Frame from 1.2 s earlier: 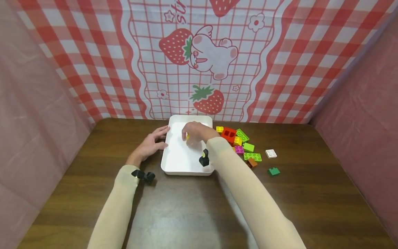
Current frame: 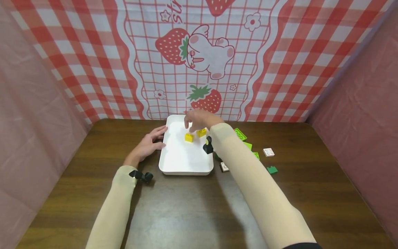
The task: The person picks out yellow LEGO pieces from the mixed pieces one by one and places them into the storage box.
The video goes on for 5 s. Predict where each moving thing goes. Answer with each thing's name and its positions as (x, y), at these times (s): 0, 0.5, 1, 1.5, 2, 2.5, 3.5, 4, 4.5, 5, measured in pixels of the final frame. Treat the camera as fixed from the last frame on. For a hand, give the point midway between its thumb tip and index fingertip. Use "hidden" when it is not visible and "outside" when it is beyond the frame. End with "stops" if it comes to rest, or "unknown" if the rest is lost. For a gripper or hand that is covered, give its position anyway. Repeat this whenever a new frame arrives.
right hand: (192, 131) (195, 128) (202, 125) (212, 121) (222, 120) (220, 123) (217, 128) (216, 131) (216, 134) (218, 138)

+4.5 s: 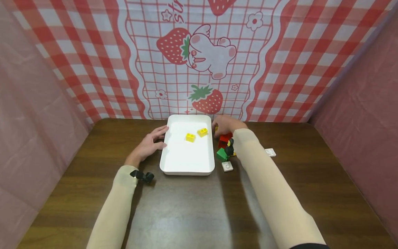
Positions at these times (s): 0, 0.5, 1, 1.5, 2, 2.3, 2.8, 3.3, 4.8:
yellow LEGO brick: (216, 128) (216, 129) (216, 130) (216, 129) (217, 128) (217, 124) (219, 118) (220, 116) (209, 128)
right hand: (217, 134) (219, 138) (220, 138) (221, 137) (221, 136) (221, 133) (222, 127) (223, 125) (213, 136)

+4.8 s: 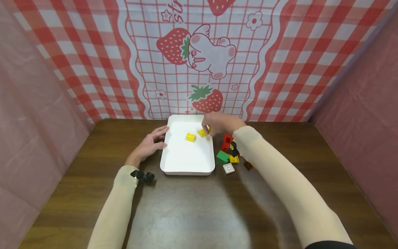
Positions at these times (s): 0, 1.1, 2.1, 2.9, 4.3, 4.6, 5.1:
yellow LEGO brick: (209, 128) (197, 130) (197, 139) (198, 143) (203, 146) stops
right hand: (213, 135) (203, 137) (205, 144) (205, 148) (203, 149) (202, 146) (204, 142)

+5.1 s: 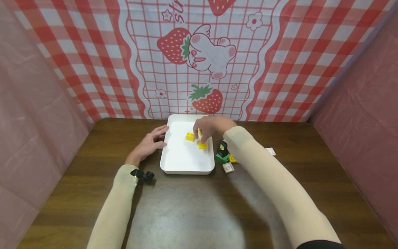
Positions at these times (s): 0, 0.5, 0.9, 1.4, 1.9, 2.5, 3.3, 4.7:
right hand: (204, 141) (209, 139) (214, 137) (222, 136) (230, 136) (237, 135) (238, 139) (238, 141)

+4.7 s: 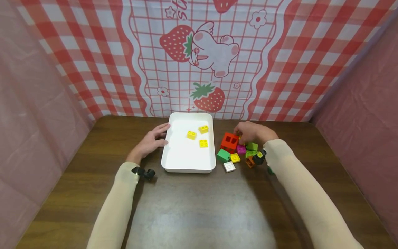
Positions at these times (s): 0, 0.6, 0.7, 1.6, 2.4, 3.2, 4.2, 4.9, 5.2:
yellow LEGO brick: (240, 139) (239, 138) (239, 138) (239, 138) (239, 132) (237, 126) (221, 126) (206, 129) (201, 133)
right hand: (239, 140) (239, 140) (238, 140) (238, 141) (242, 138) (240, 131) (223, 131) (211, 137) (206, 139)

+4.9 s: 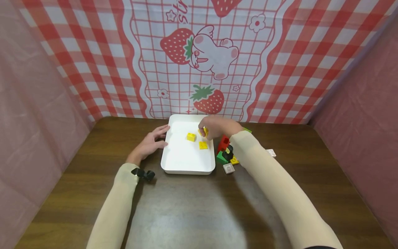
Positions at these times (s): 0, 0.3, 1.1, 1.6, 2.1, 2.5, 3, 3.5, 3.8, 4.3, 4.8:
yellow LEGO brick: (205, 131) (201, 134) (190, 138) (189, 140) (191, 144) stops
right hand: (210, 138) (206, 141) (196, 144) (195, 146) (196, 149) (195, 151) (195, 150) (194, 150) (195, 151) (196, 147) (197, 144)

